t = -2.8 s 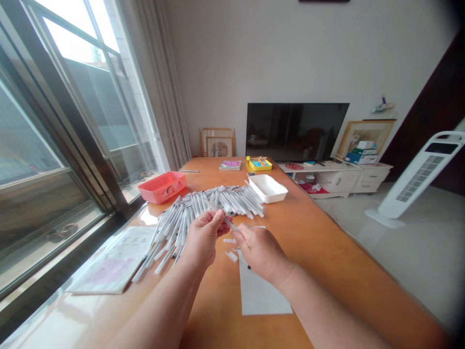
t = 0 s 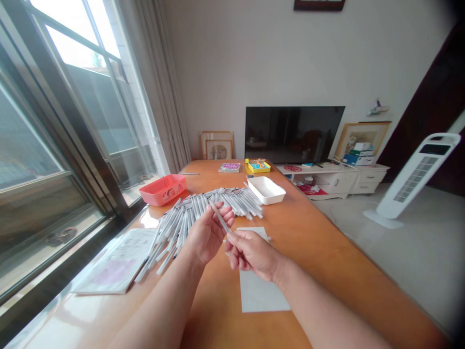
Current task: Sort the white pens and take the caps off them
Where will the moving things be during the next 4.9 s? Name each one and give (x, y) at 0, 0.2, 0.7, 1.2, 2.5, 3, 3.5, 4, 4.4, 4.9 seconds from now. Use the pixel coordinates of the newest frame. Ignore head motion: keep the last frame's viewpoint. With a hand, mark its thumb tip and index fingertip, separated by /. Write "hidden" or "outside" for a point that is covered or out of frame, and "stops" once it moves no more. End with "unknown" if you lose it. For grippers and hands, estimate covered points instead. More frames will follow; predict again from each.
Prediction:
white pen: (225, 224) (224, 229) (226, 229) hidden (243, 217) (260, 209) (248, 224) stops
left hand: (216, 207)/(222, 206) (215, 209)/(219, 209) (217, 206)/(220, 210) (207, 200)/(209, 201) (230, 217)/(232, 215) (219, 216)/(219, 215) (236, 226)/(231, 224) (206, 217)/(209, 213) (212, 220)/(215, 217) (206, 219)/(209, 218)
right hand: (230, 233)/(229, 250) (230, 231)/(227, 250) (226, 236)/(231, 252) (234, 237)/(240, 248) (251, 216)/(249, 215) (274, 205)/(273, 210) (261, 223)/(262, 224) (262, 225)/(263, 232) (264, 223)/(259, 223) (262, 223)/(256, 220)

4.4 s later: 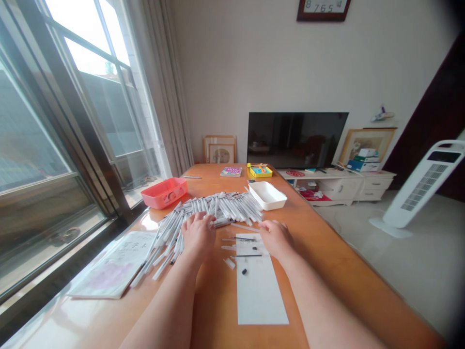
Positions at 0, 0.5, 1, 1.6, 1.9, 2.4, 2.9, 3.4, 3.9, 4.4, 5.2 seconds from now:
white pen: (217, 226) (216, 226) (215, 213) (261, 218) (265, 217) (264, 217) (269, 217) (251, 232) (239, 236) (236, 231) (235, 230)
left hand: (211, 225)/(215, 221) (206, 224)/(208, 222) (213, 219)/(209, 213) (247, 231)/(245, 225) (247, 229)/(248, 234) (248, 225)/(245, 240) (244, 232)/(240, 242) (234, 216)/(237, 216) (226, 213)/(231, 212) (225, 212)/(227, 213) (222, 211)/(223, 212)
right hand: (264, 230)/(259, 229) (262, 229)/(256, 226) (257, 222)/(255, 220) (261, 212)/(257, 220) (262, 211)/(259, 221) (264, 210)/(262, 219) (263, 212)/(261, 222) (248, 228)/(249, 241) (243, 231)/(235, 245) (238, 232)/(239, 242) (242, 228)/(240, 239)

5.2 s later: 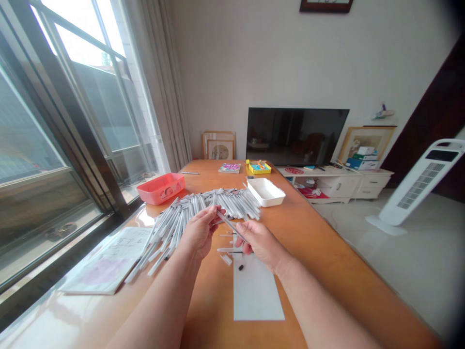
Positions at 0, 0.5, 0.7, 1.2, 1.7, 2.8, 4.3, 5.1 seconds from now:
white pen: (232, 226) (230, 224) (233, 222) (237, 219) (243, 219) (265, 215) (247, 224) (246, 225)
thin black pen refill: hidden hidden hidden hidden (222, 222) (239, 239) (245, 240) (245, 240)
left hand: (219, 207)/(220, 208) (217, 206)/(218, 207) (217, 207)/(219, 209) (222, 210)/(221, 222) (222, 213)/(217, 232) (230, 243)/(232, 241) (205, 223)/(208, 221) (211, 229)/(213, 231)
right hand: (239, 224)/(237, 235) (237, 226)/(236, 238) (237, 228)/(242, 233) (249, 216)/(252, 223) (255, 216)/(259, 217) (279, 211)/(282, 213) (258, 229)/(255, 233) (261, 226)/(257, 225)

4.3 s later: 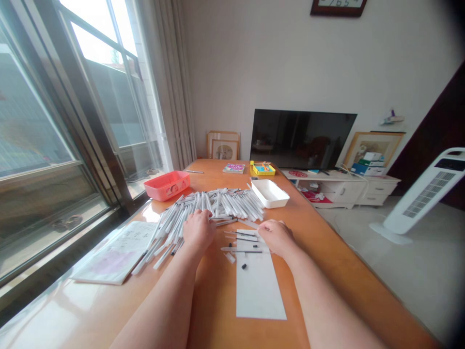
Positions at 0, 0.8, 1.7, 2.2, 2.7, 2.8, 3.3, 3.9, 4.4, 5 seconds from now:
white pen: (221, 223) (221, 225) (247, 225) (255, 217) (265, 215) (264, 215) (265, 214) (267, 214) (276, 212) (255, 236)
left hand: (209, 221)/(213, 219) (215, 228)/(217, 230) (245, 228)/(243, 232) (243, 220)/(240, 225) (243, 217)/(240, 234) (243, 217)/(240, 234) (245, 215)/(242, 234) (251, 225)/(244, 235) (245, 226)/(241, 237) (238, 214)/(243, 215)
right hand: (262, 229)/(259, 234) (264, 227)/(261, 226) (258, 214)/(259, 225) (275, 205)/(270, 213) (262, 210)/(257, 217) (263, 210)/(257, 216) (263, 210)/(259, 216) (264, 209)/(260, 218) (270, 207)/(268, 215) (250, 227)/(251, 241)

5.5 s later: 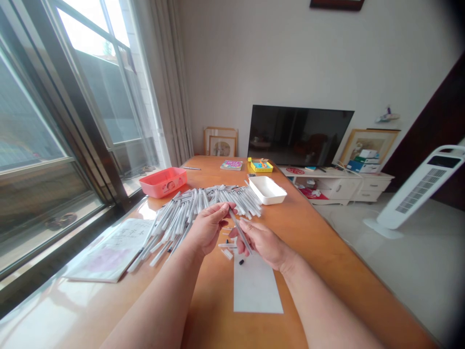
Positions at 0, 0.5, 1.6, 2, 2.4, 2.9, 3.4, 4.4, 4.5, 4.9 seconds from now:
white pen: (240, 231) (240, 222) (237, 220) (235, 219) (235, 219) (242, 215) (249, 216) (254, 218) (252, 220) (248, 221)
thin black pen refill: hidden hidden hidden hidden hidden hidden (225, 218) (243, 226) stops
left hand: (230, 207)/(234, 207) (228, 206)/(227, 211) (223, 203)/(222, 210) (221, 203)/(219, 209) (220, 203)/(219, 210) (226, 209)/(223, 220) (227, 211)/(222, 226) (215, 222)/(217, 223) (212, 219)/(214, 219) (208, 220)/(214, 217)
right hand: (242, 222)/(234, 239) (238, 224)/(240, 233) (239, 225)/(243, 231) (241, 223)/(244, 233) (243, 222)/(244, 234) (253, 213)/(254, 218) (260, 211)/(263, 215) (267, 218)/(267, 219) (262, 223)/(263, 223) (258, 229)/(253, 221)

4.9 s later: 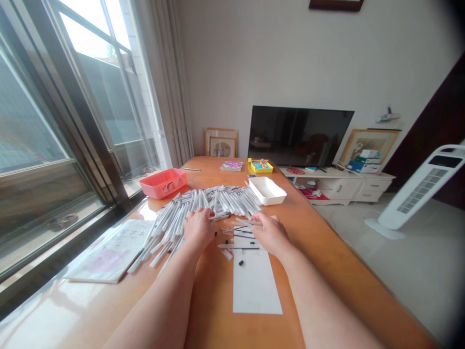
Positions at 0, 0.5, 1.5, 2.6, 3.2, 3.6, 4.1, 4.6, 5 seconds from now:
white pen: hidden (218, 223) (239, 222) (244, 221) (243, 222) stops
left hand: (208, 221)/(213, 218) (211, 225)/(213, 224) (231, 227)/(232, 227) (235, 224)/(233, 229) (234, 224)/(233, 230) (234, 225)/(232, 231) stops
right hand: (257, 230)/(253, 222) (258, 232)/(257, 234) (254, 212)/(256, 227) (256, 213)/(258, 228) (255, 216)/(256, 228) stops

